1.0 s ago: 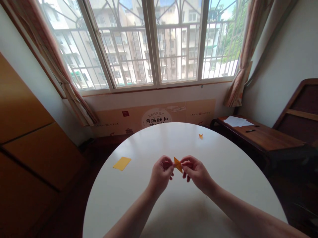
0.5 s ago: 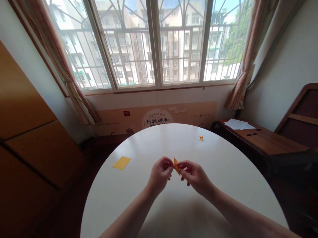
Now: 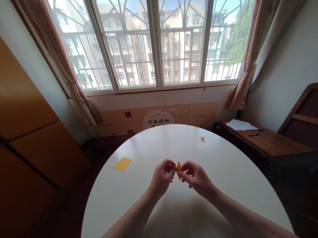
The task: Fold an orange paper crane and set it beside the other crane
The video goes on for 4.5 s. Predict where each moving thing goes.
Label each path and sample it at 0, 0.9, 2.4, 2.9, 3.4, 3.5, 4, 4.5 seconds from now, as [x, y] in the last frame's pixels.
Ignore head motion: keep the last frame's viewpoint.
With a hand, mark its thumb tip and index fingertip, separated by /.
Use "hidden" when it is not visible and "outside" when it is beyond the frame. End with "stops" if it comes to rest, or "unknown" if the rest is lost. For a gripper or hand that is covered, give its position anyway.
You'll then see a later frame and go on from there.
left hand: [175, 170]/[175, 168] [177, 172]/[181, 170] [177, 172]/[178, 174] [182, 172]/[179, 175] [180, 170]/[178, 173] [180, 168]/[178, 172] [179, 170]/[175, 167] [177, 168]/[174, 168]
right hand: [178, 173]/[181, 172] [179, 170]/[181, 164] [179, 172]/[179, 173] [184, 173]/[182, 174] [180, 174]/[180, 174] [180, 174]/[179, 175] [181, 174]/[179, 174] [180, 174]/[176, 177]

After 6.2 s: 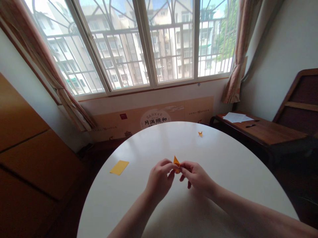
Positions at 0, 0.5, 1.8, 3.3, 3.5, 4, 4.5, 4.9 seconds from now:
left hand: [172, 170]/[180, 171] [176, 170]/[181, 171] [180, 170]/[178, 170] [178, 170]/[177, 169] [179, 170]/[177, 169] [180, 171]/[178, 170] [177, 171]/[177, 170] [173, 171]/[175, 172]

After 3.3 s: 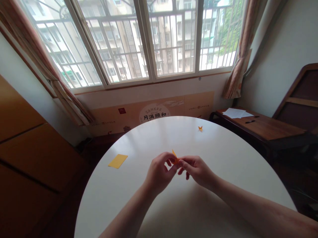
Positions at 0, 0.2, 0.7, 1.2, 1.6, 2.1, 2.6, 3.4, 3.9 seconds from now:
partly folded orange paper crane: [176, 160] [176, 160] [176, 160] [177, 162] [175, 159] [179, 162] [181, 165] [180, 168] [180, 165]
left hand: [178, 164]/[176, 162] [178, 164]/[176, 163] [179, 165]/[177, 164] [176, 164]/[176, 164] [172, 165]/[174, 165] [176, 166]/[177, 171] [179, 166]/[182, 161] [179, 166]/[181, 165] [179, 165]/[179, 165]
right hand: [178, 161]/[172, 164] [178, 162]/[172, 164] [179, 160]/[174, 167] [178, 162]/[173, 167] [178, 162]/[173, 164] [179, 160]/[179, 170] [180, 159]/[178, 171] [180, 161]/[180, 166] [179, 161]/[180, 166]

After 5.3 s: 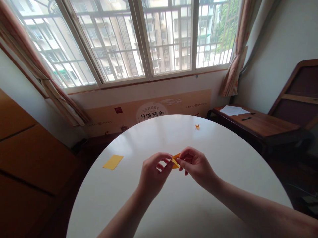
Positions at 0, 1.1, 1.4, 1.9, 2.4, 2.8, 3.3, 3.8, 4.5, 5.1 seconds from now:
left hand: [171, 161]/[172, 160] [176, 161]/[173, 161] [172, 156]/[169, 157] [172, 159]/[170, 154] [176, 161]/[177, 158] [178, 161]/[178, 160] [176, 161]/[176, 164] [177, 163]/[175, 161] [177, 160]/[177, 159] [174, 158]/[168, 149]
right hand: [176, 160]/[181, 160] [179, 164]/[178, 161] [177, 160]/[176, 152] [177, 161]/[179, 155] [176, 162]/[178, 154] [175, 164]/[176, 154] [175, 165]/[177, 160] [175, 166]/[174, 155] [175, 163]/[180, 158] [174, 164]/[176, 158]

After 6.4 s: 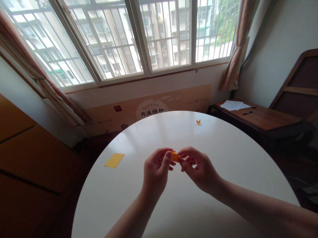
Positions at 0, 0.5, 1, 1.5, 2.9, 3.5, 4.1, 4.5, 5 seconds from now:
left hand: [171, 152]/[173, 152] [171, 155]/[175, 152] [173, 152]/[174, 152] [175, 159]/[176, 155] [170, 154]/[174, 152] [175, 157]/[175, 148] [174, 153]/[176, 157] [169, 150]/[175, 157] [172, 158]/[173, 155]
right hand: [180, 161]/[177, 157] [180, 162]/[177, 159] [180, 162]/[176, 160] [180, 164]/[176, 160] [184, 163]/[178, 163] [177, 160]/[176, 155] [175, 161]/[174, 159] stops

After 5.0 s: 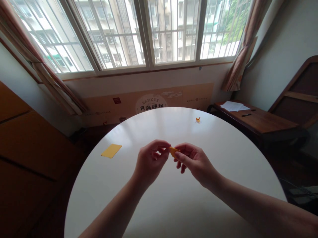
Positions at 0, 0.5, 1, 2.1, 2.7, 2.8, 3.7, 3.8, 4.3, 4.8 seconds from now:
left hand: [169, 151]/[170, 148] [161, 154]/[166, 154] [169, 147]/[169, 153] [168, 147]/[170, 151] [171, 149]/[171, 151] [170, 148]/[171, 151] [173, 147]/[174, 151] [173, 148]/[173, 151] [173, 147]/[173, 153] [175, 148]/[175, 154]
right hand: [174, 154]/[173, 153] [175, 155]/[173, 152] [179, 155]/[176, 151] [177, 155]/[175, 150] [176, 156]/[175, 152] [176, 156]/[174, 152] [174, 156]/[172, 154] [174, 156]/[171, 156] [173, 157]/[170, 160] [173, 156]/[169, 159]

